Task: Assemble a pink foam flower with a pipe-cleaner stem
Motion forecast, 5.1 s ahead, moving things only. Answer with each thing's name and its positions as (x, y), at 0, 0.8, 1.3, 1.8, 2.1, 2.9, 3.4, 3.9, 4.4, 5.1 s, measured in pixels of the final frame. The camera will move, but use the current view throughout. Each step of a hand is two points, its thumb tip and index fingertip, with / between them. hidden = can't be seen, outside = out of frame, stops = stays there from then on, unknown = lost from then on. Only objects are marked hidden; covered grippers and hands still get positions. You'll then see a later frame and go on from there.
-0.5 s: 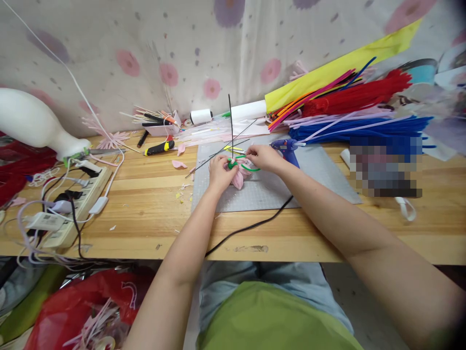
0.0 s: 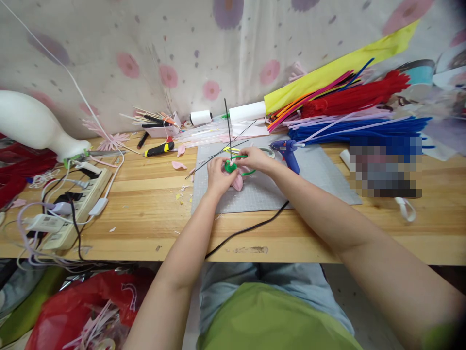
pink foam flower on a wire stem: (235, 177) (235, 177) (235, 173) (236, 172) (234, 173) (232, 171) (230, 171) (222, 173) stops
green pipe cleaner: (239, 161) (237, 159) (231, 144) (229, 148) (227, 151) (232, 169) (223, 163) (248, 170) (223, 160) (220, 175)
left hand: (235, 171)/(231, 162) (227, 173)/(227, 168) (227, 165)/(222, 165) (228, 165)/(224, 167) (228, 169)/(226, 170) (237, 175)/(235, 171) (234, 170)/(228, 153) (220, 162)/(217, 153) (219, 165)/(215, 154) (218, 167)/(214, 160)
right hand: (235, 163)/(240, 164) (235, 157)/(233, 155) (214, 121)/(222, 135) unknown

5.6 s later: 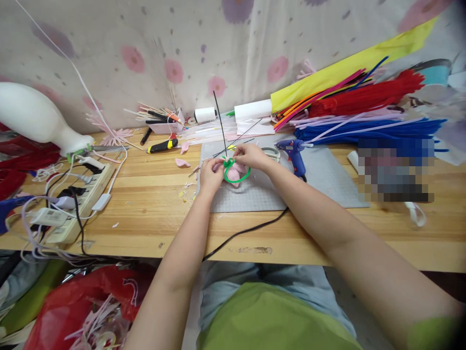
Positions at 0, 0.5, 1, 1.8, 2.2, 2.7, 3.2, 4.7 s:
green pipe cleaner: (232, 179) (236, 184) (238, 191) (231, 200) (224, 194) (229, 179) (229, 163) (224, 164)
left hand: (222, 166)/(224, 162) (231, 164)/(227, 161) (229, 161)/(227, 165) (228, 162)/(223, 166) (222, 173)/(227, 167) (226, 179)/(229, 165) (228, 175)/(231, 167) (218, 164)/(218, 163)
right hand: (235, 159)/(235, 159) (237, 162)/(235, 162) (238, 168)/(237, 168) (232, 172)/(230, 172) (231, 171)/(228, 171) (234, 168)/(230, 167) (232, 168)/(231, 167) (229, 167)/(226, 163)

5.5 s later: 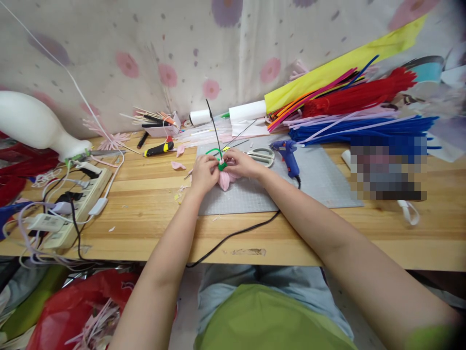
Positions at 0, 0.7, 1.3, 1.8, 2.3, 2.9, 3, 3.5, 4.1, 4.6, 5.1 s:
green pipe cleaner: (216, 155) (223, 160) (224, 164) (223, 164) (221, 164) (222, 165) (223, 165) (223, 163) (226, 163) (218, 167) (215, 169)
left hand: (218, 167)/(221, 166) (226, 168)/(223, 167) (225, 168)/(222, 164) (225, 167)/(222, 164) (224, 166)/(221, 163) (220, 173)/(222, 171) (221, 174)/(222, 170) (221, 172)/(224, 172) (217, 171)/(216, 169) (217, 171)/(218, 171) (213, 172)/(212, 169)
right hand: (225, 170)/(222, 164) (228, 160)/(226, 159) (235, 167)/(228, 166) (233, 169)/(232, 170) (227, 173)/(227, 175) (225, 175)/(226, 175) (226, 175)/(226, 176) (226, 176)/(225, 173) (237, 156)/(230, 151) (222, 165)/(218, 159) (224, 168)/(217, 163)

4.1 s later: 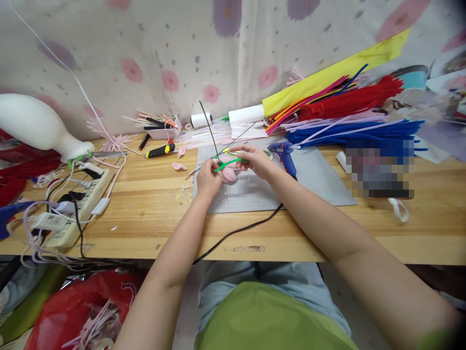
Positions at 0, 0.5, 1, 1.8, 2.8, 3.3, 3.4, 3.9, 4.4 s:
green pipe cleaner: (226, 163) (218, 167) (215, 170) (217, 156) (219, 158) (229, 154) (229, 154) (228, 157) (229, 159)
left hand: (217, 171)/(217, 169) (218, 172)/(218, 171) (214, 172)/(213, 169) (215, 162)/(207, 148) (220, 162)/(220, 161) (225, 167)/(226, 160) (225, 166)/(226, 158) (224, 170)/(225, 165) (229, 170)/(223, 166)
right hand: (237, 157)/(231, 152) (223, 166)/(219, 160) (224, 169)/(218, 164) (226, 169)/(222, 164) (229, 169)/(220, 161) (229, 170)/(225, 152) (229, 170)/(226, 152) (231, 161)/(227, 157) (234, 161)/(233, 160)

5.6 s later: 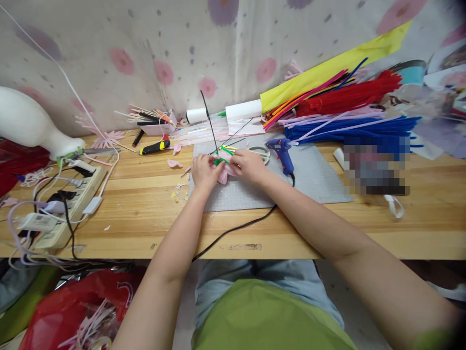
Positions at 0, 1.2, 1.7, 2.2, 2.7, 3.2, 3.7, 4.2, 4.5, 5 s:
green pipe cleaner: (224, 154) (224, 157) (219, 159) (218, 156) (214, 157) (216, 162) (217, 168) (214, 167) (212, 156) (218, 162)
left hand: (223, 162)/(215, 162) (217, 168)/(220, 165) (223, 169)/(223, 171) (219, 169)/(220, 170) (215, 167)/(212, 168) (215, 163)/(213, 163) (214, 170)/(214, 173) (205, 165)/(203, 170) (217, 165)/(212, 167) (223, 170)/(218, 174)
right hand: (231, 165)/(230, 166) (226, 169)/(223, 168) (234, 159)/(230, 152) (220, 161)/(214, 150) (220, 162)/(220, 147) (219, 164)/(218, 150) (223, 163)/(219, 148) (224, 168)/(219, 151) stops

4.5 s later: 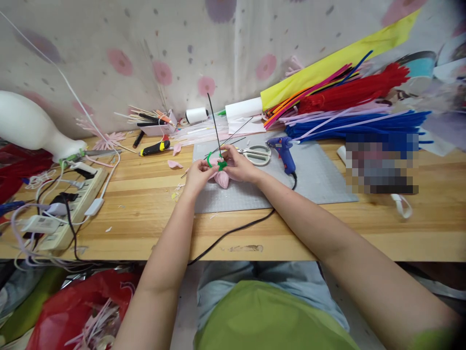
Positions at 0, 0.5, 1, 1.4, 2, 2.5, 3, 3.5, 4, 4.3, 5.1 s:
pink foam flower on a wire stem: (222, 174) (224, 175) (223, 175) (223, 174) (223, 174) (224, 173) (225, 173) (232, 171) (227, 172) stops
green pipe cleaner: (212, 157) (217, 162) (217, 164) (218, 165) (217, 163) (222, 163) stops
left hand: (217, 166)/(211, 167) (223, 171)/(217, 174) unknown
right hand: (225, 170)/(218, 151) (226, 170)/(218, 151) (221, 169)/(219, 152) (222, 166)/(220, 152) (223, 168)/(221, 151) (223, 169)/(220, 151) (227, 166)/(223, 156) (231, 154)/(231, 153) (232, 164)/(232, 167) (228, 168)/(228, 172) (227, 169)/(226, 170)

